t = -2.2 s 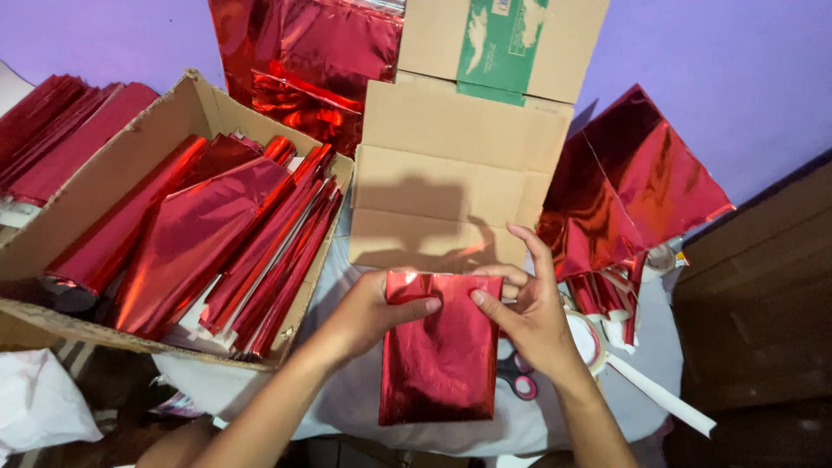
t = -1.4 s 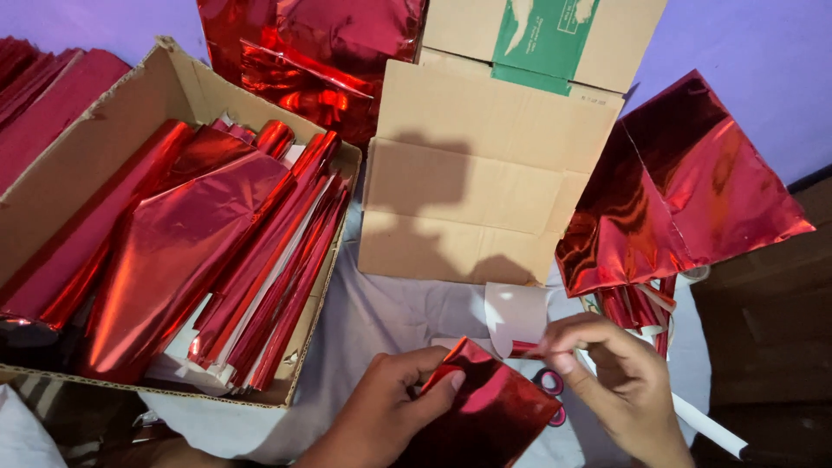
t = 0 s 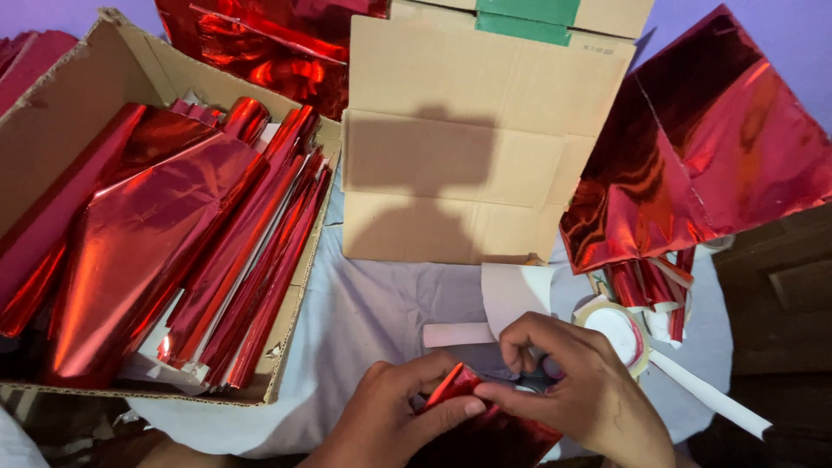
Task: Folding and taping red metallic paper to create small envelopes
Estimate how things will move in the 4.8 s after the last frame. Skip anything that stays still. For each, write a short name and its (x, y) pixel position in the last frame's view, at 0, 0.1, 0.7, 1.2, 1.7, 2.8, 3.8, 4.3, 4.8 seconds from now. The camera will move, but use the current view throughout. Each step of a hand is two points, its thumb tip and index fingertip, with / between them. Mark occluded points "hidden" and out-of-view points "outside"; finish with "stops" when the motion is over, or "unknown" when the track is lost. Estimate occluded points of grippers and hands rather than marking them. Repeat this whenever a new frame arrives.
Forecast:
red metallic paper envelope: (487, 423) (477, 425) outside (484, 459) (462, 432) (442, 352) (481, 363) (487, 356) (499, 390)
left hand: (473, 409)/(477, 390) (470, 416)/(470, 406) (461, 464)/(460, 456) (443, 442)/(439, 406) (424, 397)/(436, 376) (379, 338)/(387, 297) (397, 396)/(422, 370) (418, 387)/(413, 359) (414, 426)/(439, 393)
right hand: (489, 397)/(516, 369) (492, 407)/(514, 379) (484, 440)/(496, 432) (448, 407)/(441, 385) (520, 371)/(502, 378) (512, 405)/(510, 344) (531, 388)/(540, 333) (566, 360)/(571, 348) (531, 394)/(538, 346)

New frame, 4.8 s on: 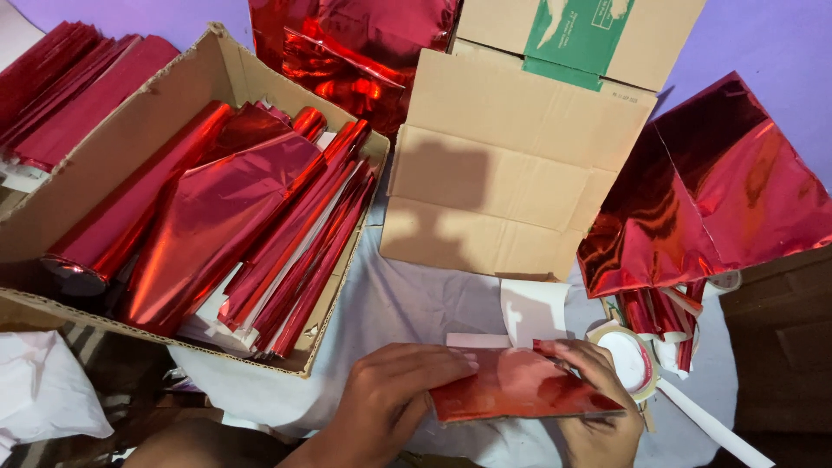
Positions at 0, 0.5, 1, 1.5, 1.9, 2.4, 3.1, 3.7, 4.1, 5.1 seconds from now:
red metallic paper envelope: (516, 383) (485, 377) (492, 344) (434, 301) (448, 333) (447, 338) (440, 341) (474, 411) (472, 433) (490, 462)
left hand: (440, 400)/(466, 371) (451, 394)/(455, 383) (437, 367)/(456, 345) (423, 367)/(443, 357) (407, 357)/(425, 344) (407, 361)/(427, 347) (418, 394)/(426, 348) (446, 410)/(462, 386) (452, 422)/(455, 402) (474, 465)/(484, 418)
right hand: (542, 398)/(553, 353) (532, 393)/(538, 391) (542, 350)/(525, 322) (514, 365)/(506, 334) (440, 451)/(456, 387) (444, 438)/(439, 428) (588, 378)/(545, 365) (586, 449)/(516, 412) (596, 417)/(583, 395) (517, 412)/(502, 425)

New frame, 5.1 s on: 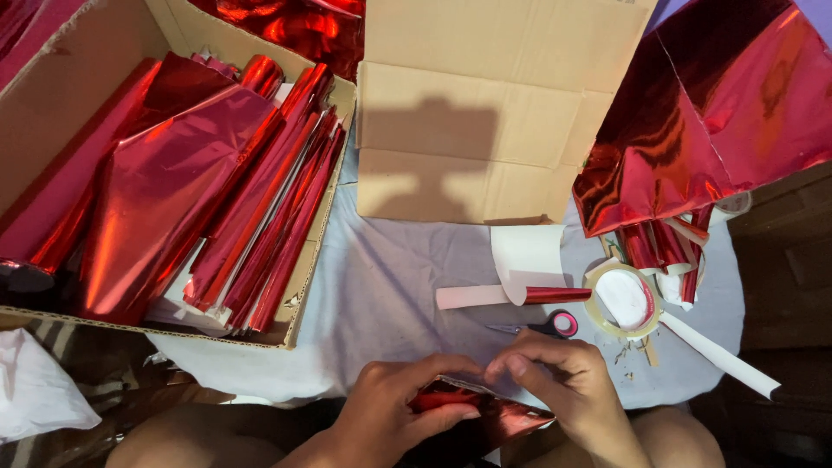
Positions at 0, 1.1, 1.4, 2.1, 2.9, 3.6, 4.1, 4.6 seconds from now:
red metallic paper envelope: (484, 416) (462, 406) (447, 403) (454, 391) (427, 333) (440, 304) (491, 269) (429, 284)
left hand: (467, 421)/(475, 374) (453, 375)/(456, 382) (442, 370)/(455, 375) (425, 347)/(430, 363) (402, 326)/(407, 303) (401, 296)/(388, 227) (430, 329)/(414, 277) (360, 265)/(362, 235)
right hand: (510, 363)/(496, 377) (486, 375)/(484, 357) (464, 372)/(461, 363) (511, 353)/(527, 308) (570, 293)/(548, 274) (501, 344)/(512, 282) (534, 313)/(567, 261) (575, 298)/(557, 284)

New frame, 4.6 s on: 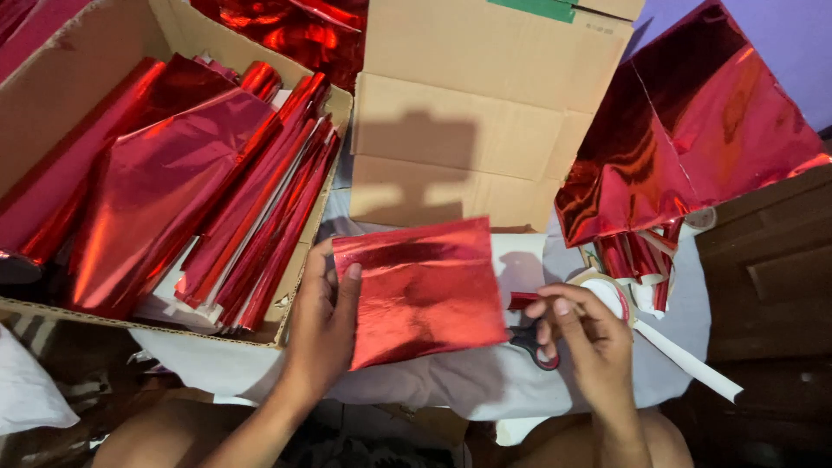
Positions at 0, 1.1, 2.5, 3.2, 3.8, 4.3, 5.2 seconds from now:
red metallic paper envelope: (420, 291) (412, 298) (408, 307) stops
roll of clear tape: (601, 299) (596, 310) (424, 454) outside outside outside outside
black and pink scissors: (530, 341) (530, 341) (530, 341) (530, 341) (530, 341) (518, 346) (532, 423)
left hand: (356, 270)/(358, 241) (437, 318)/(436, 276) outside/(450, 407) (407, 460)/(403, 458) (407, 456)/(409, 457) (399, 440)/(408, 453) (392, 438)/(407, 458)
right hand: (559, 305)/(542, 292) (631, 325)/(623, 309) (470, 401)/(470, 389) (422, 390)/(423, 384) (428, 385)/(431, 365) (525, 369)/(522, 333) (522, 453)/(508, 395)

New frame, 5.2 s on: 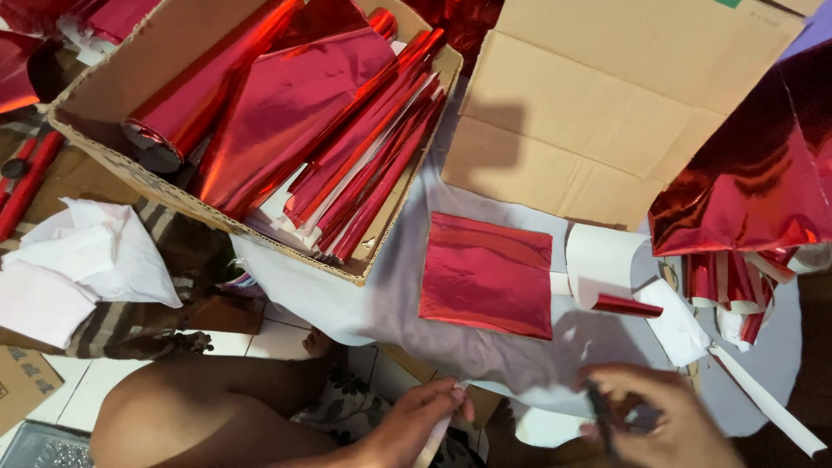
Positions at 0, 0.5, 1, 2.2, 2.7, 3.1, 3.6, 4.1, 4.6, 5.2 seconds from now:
roll of clear tape: (432, 439) (433, 443) (436, 441) (453, 446) (490, 438) (491, 444) (493, 436) (482, 423) (485, 427) (489, 436)
black and pink scissors: (606, 416) (523, 422) (511, 411) (609, 341) (592, 337) (592, 337) (592, 337) (592, 337) (592, 337) (591, 346)
left hand: (454, 394)/(466, 416) (457, 398)/(466, 429) (460, 398)/(468, 429) (480, 428)/(485, 434) (517, 464)/(517, 440) outside/(519, 444) outside/(518, 405) (498, 452)/(499, 407) (494, 439)/(507, 406) (508, 464)/(506, 415)
right hand: (586, 443)/(581, 384) (518, 455)/(537, 444) (505, 444)/(534, 438) (625, 374)/(610, 321) (557, 403)/(548, 372) (532, 417)/(527, 408) (534, 392)/(536, 381) (527, 367)/(529, 362) (526, 365)/(525, 361) (610, 361)/(600, 326)

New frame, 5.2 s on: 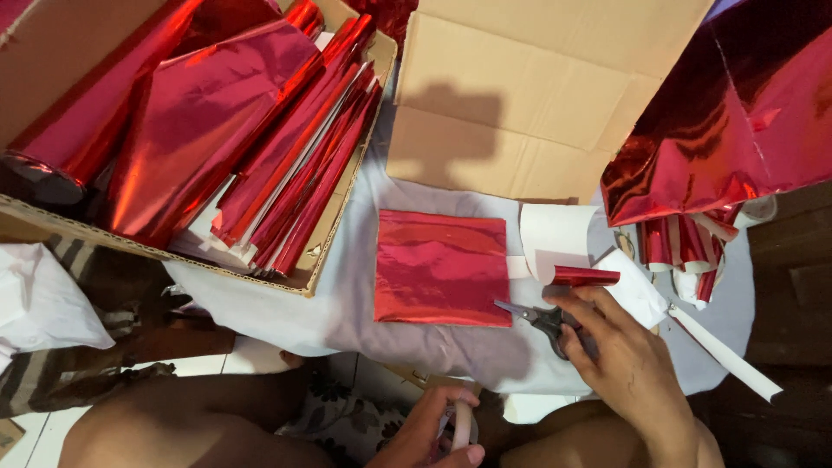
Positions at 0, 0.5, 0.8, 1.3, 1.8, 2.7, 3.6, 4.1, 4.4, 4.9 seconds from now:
roll of clear tape: (458, 426) (457, 425) (456, 426) (454, 423) (459, 429) (450, 434) (390, 423) (390, 443) stops
black and pink scissors: (549, 322) (554, 324) (567, 340) (548, 417) (525, 412) (511, 393) (437, 344) (512, 382) (502, 400) (469, 398)
left hand: (478, 452)/(473, 402) (475, 448)/(476, 401) (478, 455)/(474, 398) (473, 450)/(480, 400) (475, 450)/(483, 406) (478, 462)/(478, 399) (409, 431)/(413, 383) (404, 410)/(413, 405) (403, 389)/(415, 415) (402, 388)/(419, 418)
right hand: (568, 336)/(555, 302) (569, 353)/(557, 314) (582, 376)/(576, 325) (564, 457)/(549, 407) (525, 446)/(537, 436) (482, 401)/(489, 376) (441, 352)/(419, 327) (529, 403)/(486, 352) (498, 439)/(494, 417) (480, 440)/(475, 389)

